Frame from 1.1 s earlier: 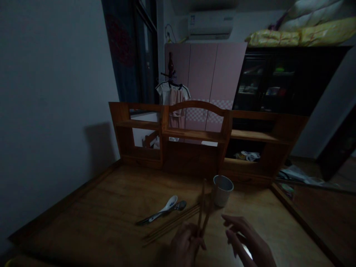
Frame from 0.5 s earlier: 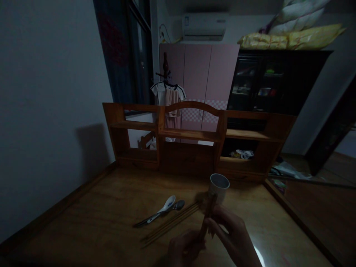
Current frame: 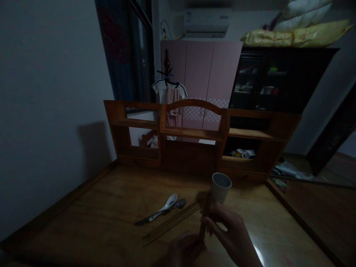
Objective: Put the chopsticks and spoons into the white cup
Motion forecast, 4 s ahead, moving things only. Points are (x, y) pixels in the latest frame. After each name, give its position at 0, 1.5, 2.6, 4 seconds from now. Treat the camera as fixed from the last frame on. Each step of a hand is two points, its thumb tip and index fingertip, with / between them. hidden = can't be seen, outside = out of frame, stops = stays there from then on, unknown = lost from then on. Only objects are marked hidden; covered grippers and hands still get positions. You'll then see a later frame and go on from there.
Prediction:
bunch of wooden chopsticks: (205, 219) (243, 225) (208, 221) (251, 219)
wooden chopsticks: (172, 222) (172, 222) (172, 222) (178, 212)
left hand: (207, 243)/(206, 245) (174, 217)/(182, 215) (206, 240)/(208, 235) (164, 221)/(174, 212)
right hand: (206, 219)/(206, 224) (243, 229)/(240, 221) (209, 223)/(211, 230) (245, 229)/(241, 217)

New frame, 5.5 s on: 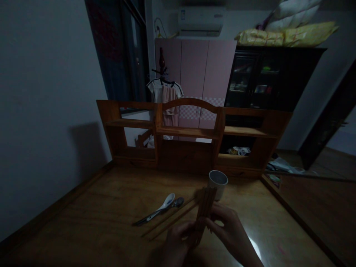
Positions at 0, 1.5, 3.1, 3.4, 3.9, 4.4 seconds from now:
bunch of wooden chopsticks: (204, 214) (201, 212) hidden (228, 203) (215, 217) (208, 221)
wooden chopsticks: (200, 217) (195, 216) (170, 218) (169, 219) (164, 223) (164, 223)
left hand: (200, 234)/(203, 230) (200, 237)/(202, 235) (147, 232)/(158, 223) (150, 228)/(161, 219) (205, 244)/(207, 227) (207, 241)/(210, 241)
right hand: (204, 219)/(205, 225) (203, 188)/(203, 190) unknown

